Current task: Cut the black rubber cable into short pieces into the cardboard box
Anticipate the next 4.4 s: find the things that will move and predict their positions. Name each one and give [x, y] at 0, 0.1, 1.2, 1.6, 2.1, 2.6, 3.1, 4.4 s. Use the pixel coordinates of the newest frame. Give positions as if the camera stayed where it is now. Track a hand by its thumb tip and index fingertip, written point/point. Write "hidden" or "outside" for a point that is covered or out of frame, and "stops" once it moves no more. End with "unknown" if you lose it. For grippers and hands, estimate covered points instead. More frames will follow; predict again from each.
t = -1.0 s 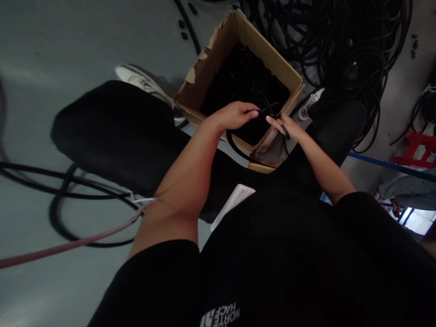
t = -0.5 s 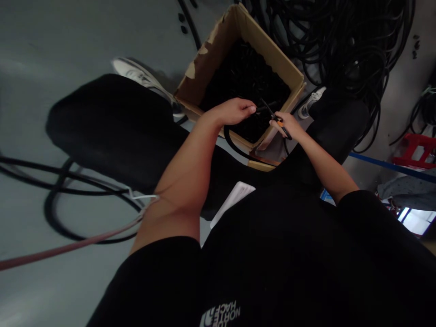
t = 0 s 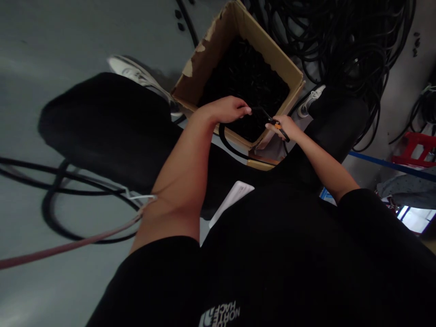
black and orange scissors: [274, 123] [273, 122] [270, 117] [270, 118] [269, 124] [269, 127] [263, 120] [267, 142]
long black rubber cable: [223, 135] [223, 134] [236, 139] [234, 137] [231, 138] [231, 140] [253, 124] [222, 118]
left hand: [251, 112]/[249, 117] [250, 113]/[247, 118] [264, 113]/[259, 119] [261, 115]/[258, 120] [262, 120]/[258, 126] [262, 123]/[256, 128] [257, 83]/[247, 93] [188, 45]/[200, 61]
right hand: [261, 126]/[272, 128] [260, 126]/[270, 127] [246, 120]/[258, 120] [245, 118]/[257, 122] [248, 124]/[263, 126] [255, 130]/[266, 130] [250, 130]/[258, 123] [253, 150]/[261, 144]

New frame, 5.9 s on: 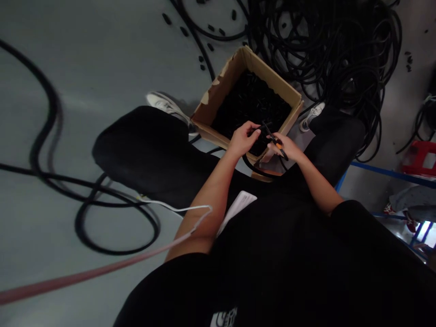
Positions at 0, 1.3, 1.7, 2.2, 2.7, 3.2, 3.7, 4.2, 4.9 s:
long black rubber cable: [247, 161] [245, 165] [244, 164] [241, 164] [240, 164] [238, 164] [238, 164] [244, 161] [246, 159]
left hand: [261, 131]/[259, 130] [266, 136]/[262, 139] [265, 133]/[261, 138] [264, 133]/[260, 140] [263, 132]/[258, 142] [266, 131]/[258, 143] [267, 133]/[257, 145] [261, 124]/[260, 133] [265, 126]/[258, 123]

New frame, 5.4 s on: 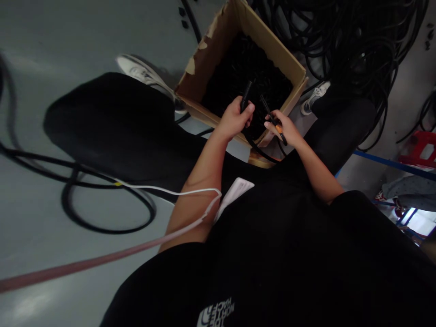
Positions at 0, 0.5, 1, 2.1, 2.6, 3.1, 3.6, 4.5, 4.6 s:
black and orange scissors: [275, 122] [274, 123] [268, 134] [267, 135] [273, 122] [277, 122] [283, 112] [264, 158] [263, 162]
long black rubber cable: [249, 139] [254, 139] [255, 127] [252, 126] [250, 135] [246, 137] [212, 118] [238, 136] [239, 138]
left hand: [255, 99]/[253, 107] [257, 101]/[255, 104] [257, 104]/[249, 102] [246, 87]/[242, 94] [252, 98]/[251, 101] [254, 98]/[252, 101] [156, 63]/[160, 58] [243, 86]/[247, 90] [244, 86]/[248, 90]
right hand: [254, 123]/[262, 120] [254, 123]/[262, 122] [249, 139]/[259, 132] [248, 142]/[260, 136] [255, 127]/[261, 121] [260, 127]/[264, 117] [264, 112]/[268, 108] [252, 171]/[251, 161] [254, 177]/[250, 167]

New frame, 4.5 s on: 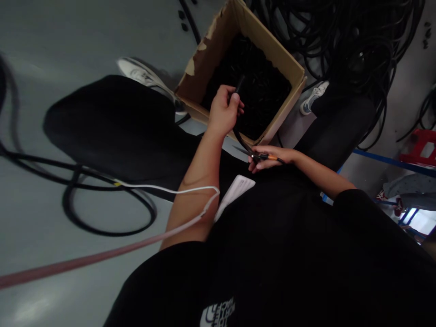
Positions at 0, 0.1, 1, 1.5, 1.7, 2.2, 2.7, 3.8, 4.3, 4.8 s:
black and orange scissors: [264, 157] [262, 161] [258, 171] [257, 161] [261, 133] [268, 125] [266, 122] hidden hidden [270, 124]
long black rubber cable: [238, 135] [238, 137] [241, 141] [242, 139] [241, 140] [239, 142] [235, 144] [240, 147] [238, 146] [241, 147]
left hand: [241, 86]/[246, 90] [243, 86]/[246, 90] [249, 92]/[252, 97] [249, 92]/[253, 98] [249, 94]/[253, 99] [261, 103]/[258, 109] [256, 105]/[254, 108] [260, 123]/[263, 125] [261, 116]/[261, 117] [265, 113]/[260, 110]
right hand: [252, 170]/[251, 161] [254, 176]/[250, 167] [251, 191]/[243, 181] [246, 177]/[241, 167] [246, 143]/[247, 133] [258, 133]/[260, 120] [249, 129]/[253, 123] unknown

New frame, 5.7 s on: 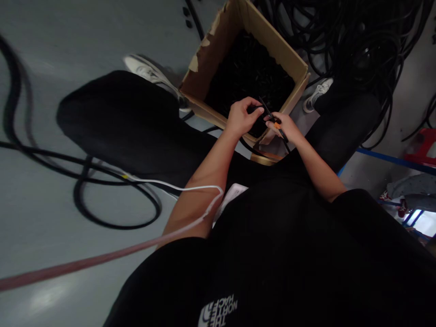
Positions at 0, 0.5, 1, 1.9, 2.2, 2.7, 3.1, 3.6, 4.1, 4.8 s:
left hand: [269, 107]/[265, 107] [268, 102]/[263, 113] [267, 96]/[264, 100] [271, 104]/[258, 102] [276, 106]/[261, 104] [272, 106]/[260, 106] [271, 102]/[255, 105] [271, 107]/[256, 108] stops

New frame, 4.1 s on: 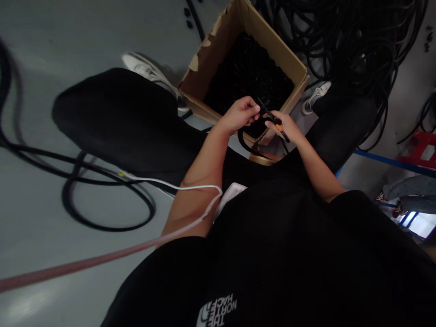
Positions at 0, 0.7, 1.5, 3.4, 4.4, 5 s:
black and orange scissors: [274, 120] [275, 120] [283, 113] [274, 123] stops
left hand: [271, 108]/[256, 108] [269, 109]/[255, 107] [272, 102]/[261, 104] [275, 102]/[264, 101] [269, 101]/[257, 108] [270, 103]/[258, 111]
right hand: [255, 121]/[262, 120] [258, 122]/[262, 120] [256, 103]/[261, 106] [251, 123]/[266, 126] [250, 121]/[272, 127] [252, 121]/[274, 124]

